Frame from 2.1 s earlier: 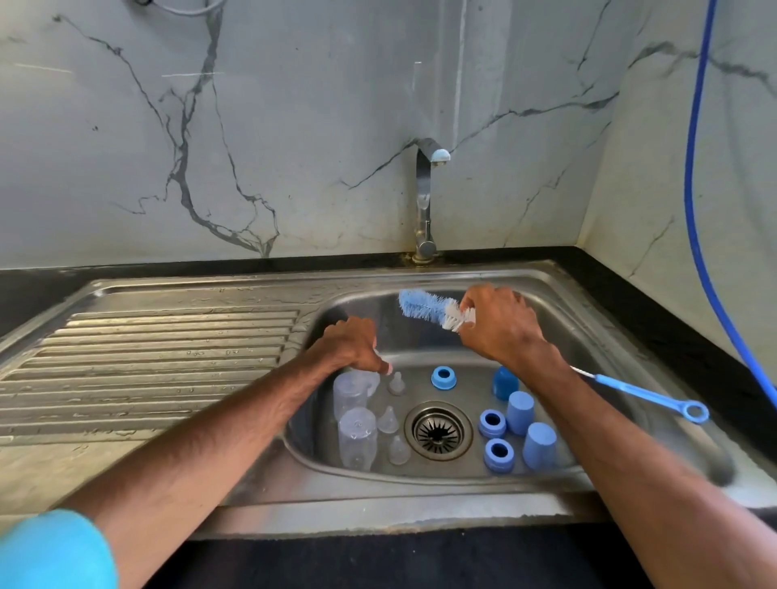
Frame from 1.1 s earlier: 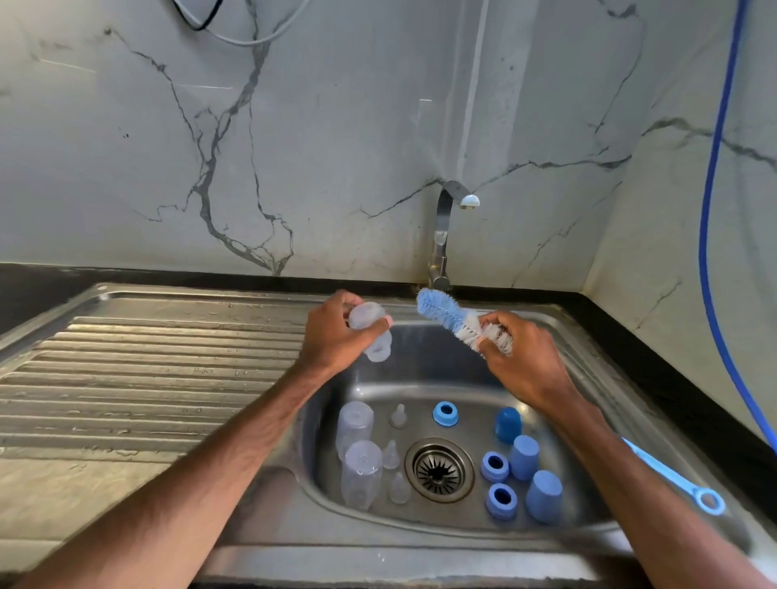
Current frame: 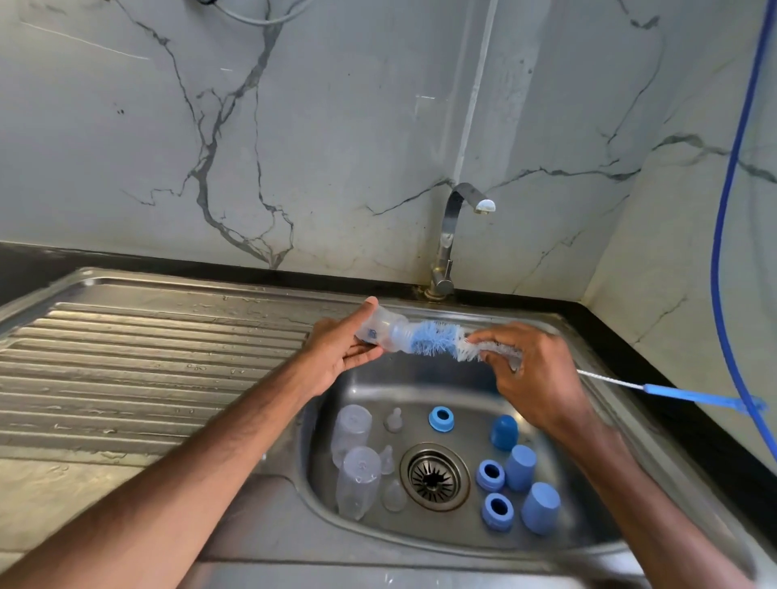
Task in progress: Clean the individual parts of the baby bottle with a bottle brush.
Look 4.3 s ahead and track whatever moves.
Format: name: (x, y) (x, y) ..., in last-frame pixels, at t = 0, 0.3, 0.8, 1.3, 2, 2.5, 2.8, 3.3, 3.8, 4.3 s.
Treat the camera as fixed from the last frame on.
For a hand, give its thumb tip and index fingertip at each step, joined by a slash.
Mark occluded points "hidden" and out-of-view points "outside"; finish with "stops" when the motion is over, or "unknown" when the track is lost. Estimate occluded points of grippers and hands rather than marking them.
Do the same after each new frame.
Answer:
blue and white bottle brush: (492, 350) (482, 368) (486, 344) (497, 371) (502, 365) (482, 348) (495, 371) (496, 360) (495, 354) (502, 338)
small clear baby bottle with cartoon print: (384, 329) (417, 334) (394, 324) (423, 325) (432, 332) (402, 323) (422, 317) (414, 315) (413, 326) (421, 316)
left hand: (376, 302)/(374, 323) (407, 312)/(403, 326) (380, 299)/(381, 319) (402, 307)/(410, 310) (415, 322)/(421, 307) (386, 302)/(386, 311) (396, 298)/(410, 298) (390, 297)/(406, 293) (401, 311)/(403, 312) (401, 308)/(413, 301)
right hand: (489, 355)/(472, 332) (473, 362)/(464, 350) (480, 351)/(477, 330) (495, 336)/(481, 362) (497, 357)/(486, 352) (474, 348)/(474, 354) (493, 344)/(486, 381) (501, 339)/(493, 363) (481, 358)/(484, 335) (494, 336)/(496, 318)

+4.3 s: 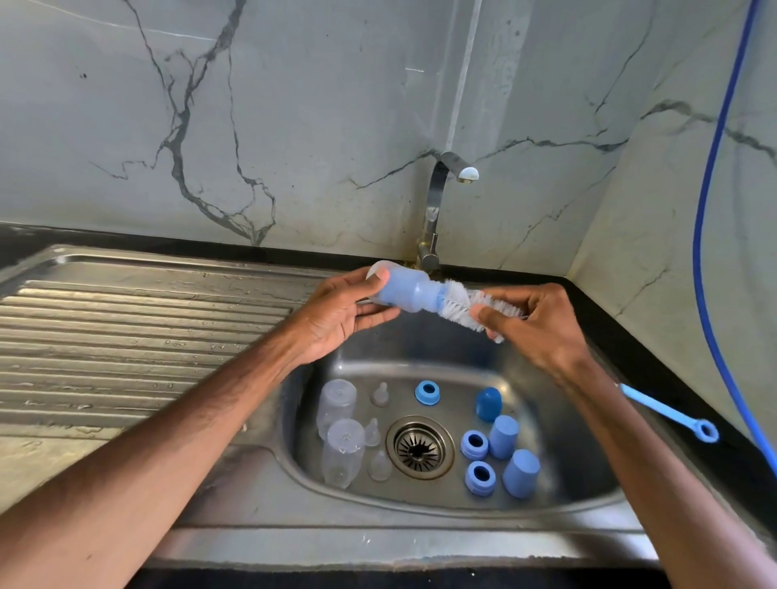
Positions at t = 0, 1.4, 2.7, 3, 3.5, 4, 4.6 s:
blue and white bottle brush: (483, 308) (481, 319) (498, 333) (497, 337) (497, 329) (497, 334) (500, 322)
small clear baby bottle with cartoon print: (403, 288) (397, 305) (413, 318) (412, 317) (412, 300) (401, 320) (411, 311)
left hand: (383, 280)/(395, 274) (379, 268)/(395, 301) (395, 332)/(412, 291) (390, 339)/(410, 291) (396, 329)/(405, 279) (384, 315)/(397, 292) (392, 326)/(404, 289)
right hand: (476, 307)/(478, 289) (471, 316)/(468, 299) (493, 335)/(487, 322) (492, 342)/(487, 336) (491, 325)/(484, 330) (487, 331)/(477, 316) (491, 318)/(482, 308)

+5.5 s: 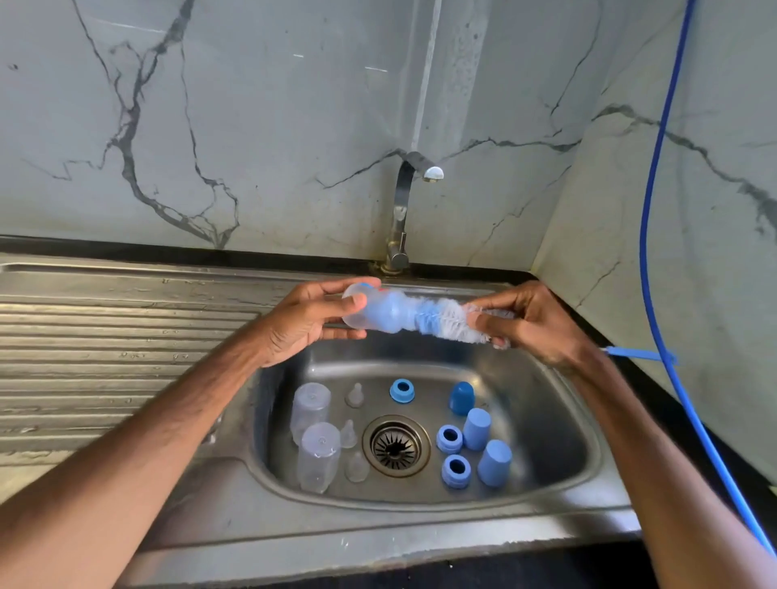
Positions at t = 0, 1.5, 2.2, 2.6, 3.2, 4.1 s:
blue and white bottle brush: (478, 323) (469, 311) (422, 332) (405, 332) (422, 319) (429, 316)
small clear baby bottle with cartoon print: (378, 308) (341, 276) (336, 298) (334, 302) (330, 309) (345, 317)
left hand: (365, 304)/(378, 286) (320, 264)/(321, 263) (316, 275)/(351, 295) (317, 284)/(351, 298) (331, 268)/(360, 296) (345, 275)/(370, 300)
right hand: (468, 320)/(460, 308) (470, 304)/(465, 294) (411, 338)/(410, 324) (404, 339)/(389, 310) (418, 325)/(412, 297) (422, 320)/(419, 294)

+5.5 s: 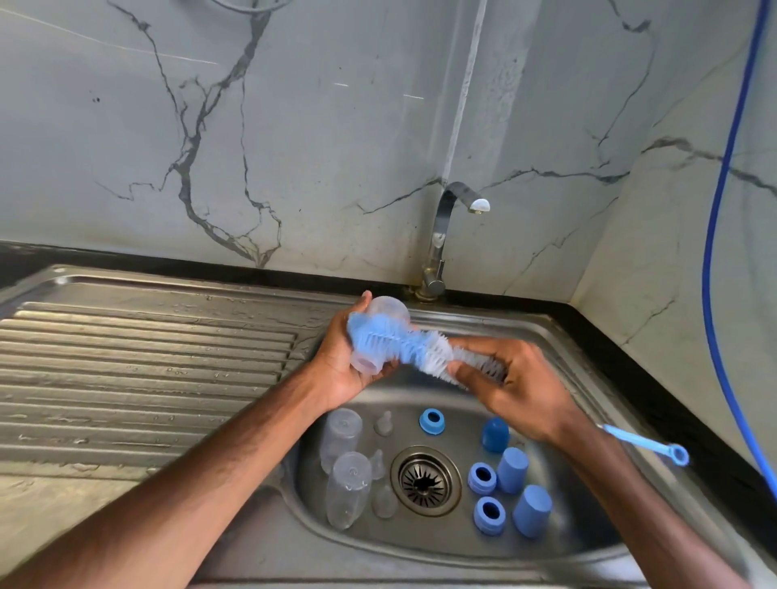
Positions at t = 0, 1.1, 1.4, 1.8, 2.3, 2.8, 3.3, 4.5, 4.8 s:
blue and white bottle brush: (464, 362) (483, 349) (477, 350) (457, 374) (470, 356) (484, 339) (489, 350) (490, 346) (492, 345)
small clear baby bottle with cartoon print: (379, 334) (379, 332) (393, 340) (382, 338) (386, 346) (399, 342) (410, 351) (406, 333) (419, 338)
left hand: (373, 297)/(402, 325) (375, 302)/(408, 329) (385, 320)/(408, 330) (377, 294)/(409, 327) (382, 315)/(411, 332) (381, 285)/(427, 327) (433, 371)/(423, 342) (413, 330)/(411, 326) (420, 340)/(417, 329)
right hand: (453, 368)/(442, 339) (471, 349)/(464, 330) (466, 355)/(463, 331) (444, 380)/(433, 360) (456, 358)/(451, 338) (474, 340)/(468, 325) (478, 350)/(467, 337) (477, 344)/(471, 347) (481, 347)/(477, 355)

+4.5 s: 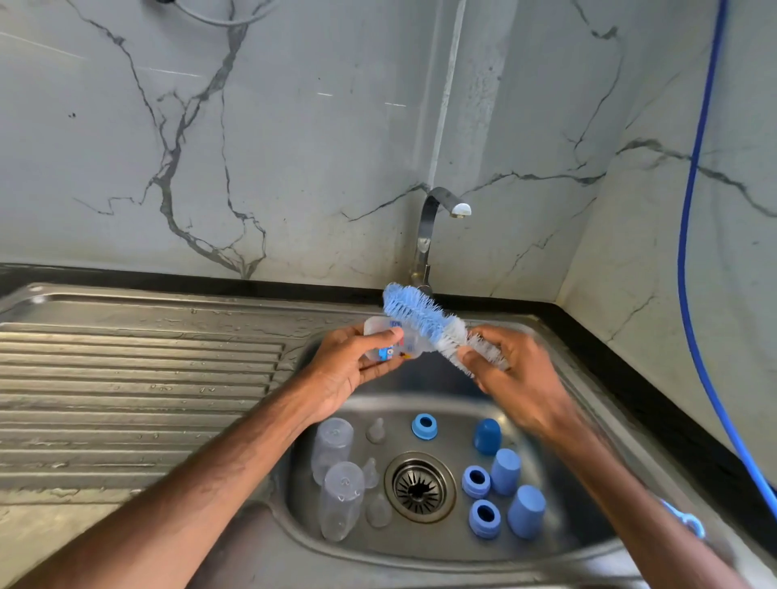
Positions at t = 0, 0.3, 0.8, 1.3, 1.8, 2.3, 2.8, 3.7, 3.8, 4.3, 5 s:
blue and white bottle brush: (476, 349) (478, 347) (473, 348) (456, 355) (461, 355) (462, 359) (456, 359) (452, 366) (452, 367) (450, 368) (468, 364)
small clear baby bottle with cartoon print: (393, 339) (407, 344) (409, 327) (418, 372) (413, 367) (399, 362) (393, 359) (363, 401) (356, 405) (347, 411) (346, 407)
left hand: (399, 335)/(398, 332) (407, 345)/(404, 335) (410, 327)/(413, 324) (444, 378)/(427, 338) (438, 385)/(422, 324) (411, 388)/(404, 336) (404, 382)/(395, 336) (362, 406)/(359, 367) (354, 411)/(355, 370) (354, 424)/(352, 379) (383, 430)/(393, 411)
right hand: (464, 347)/(457, 350) (468, 350)/(464, 358) (466, 340)/(459, 353) (446, 351)/(435, 344) (450, 352)/(439, 340) (451, 356)/(441, 340) (446, 357)/(438, 341) (446, 370)/(442, 349) (444, 370)/(441, 347) (443, 371)/(440, 351) (461, 367)/(459, 350)

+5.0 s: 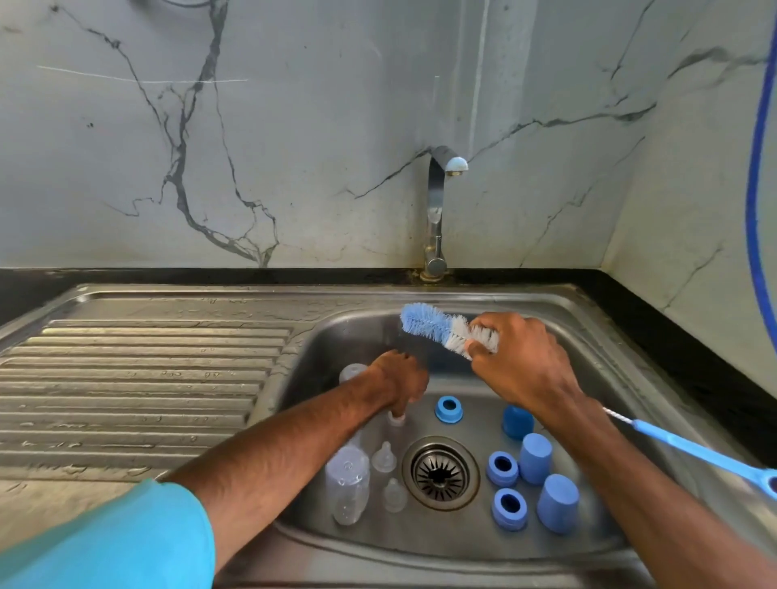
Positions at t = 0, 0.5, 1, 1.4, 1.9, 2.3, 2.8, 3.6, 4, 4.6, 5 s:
blue and white bottle brush: (481, 340) (485, 331) (487, 325) (491, 322) (496, 354) (517, 359) (531, 364) (545, 358) (556, 416) (556, 396) (552, 382)
clear silicone bottle nipple: (397, 414) (417, 381) (371, 293) (367, 294) (379, 321) (394, 332) (406, 323) (416, 336) (435, 335) (435, 336) (423, 337)
left hand: (399, 413)/(411, 393) (418, 380)/(420, 370) (371, 303)/(377, 288) (365, 289)/(385, 300) (383, 304)/(394, 320) (406, 311)/(406, 334) (411, 337)/(428, 309) (419, 320)/(428, 347) (436, 352)/(448, 320) (431, 341)/(438, 328) (429, 312)/(432, 357)
right hand: (472, 344)/(471, 325) (474, 340)/(474, 320) (477, 328)/(470, 321) (482, 327)/(461, 289) (444, 379)/(465, 313) (440, 370)/(439, 317) (448, 332)/(468, 356) (455, 343)/(458, 352) (465, 344)/(469, 382) (457, 343)/(476, 369) (444, 348)/(467, 368)

